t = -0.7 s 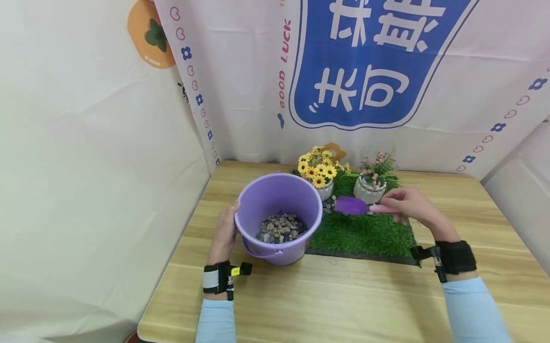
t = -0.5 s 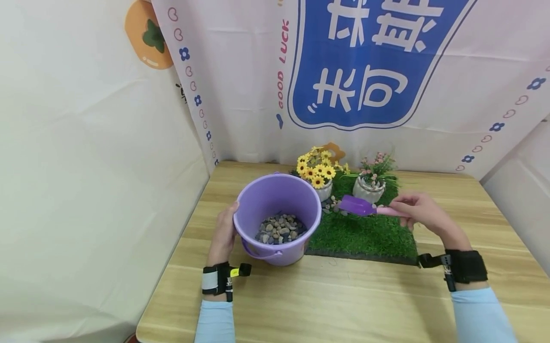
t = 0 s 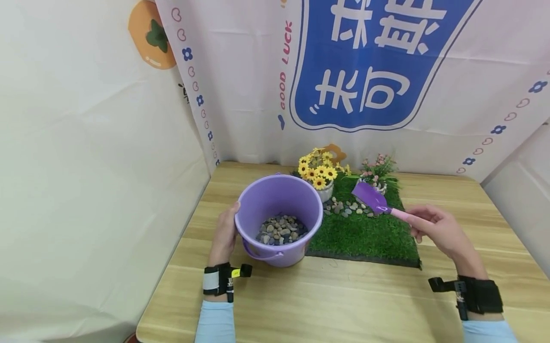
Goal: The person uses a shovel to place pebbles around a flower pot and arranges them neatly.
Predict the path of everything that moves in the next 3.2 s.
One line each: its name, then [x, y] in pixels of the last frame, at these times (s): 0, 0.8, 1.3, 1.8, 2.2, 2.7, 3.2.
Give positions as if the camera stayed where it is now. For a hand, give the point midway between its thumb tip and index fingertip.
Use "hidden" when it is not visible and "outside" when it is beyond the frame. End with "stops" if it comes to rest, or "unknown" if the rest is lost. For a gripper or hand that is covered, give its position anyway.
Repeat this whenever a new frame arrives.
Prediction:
purple shovel with pink handle: [383, 207] [429, 205] [447, 212] [447, 222] [440, 221] [437, 221] [436, 223]
right hand: [399, 216] [432, 224] [447, 227] [446, 231] [438, 228] [435, 228] [430, 230]

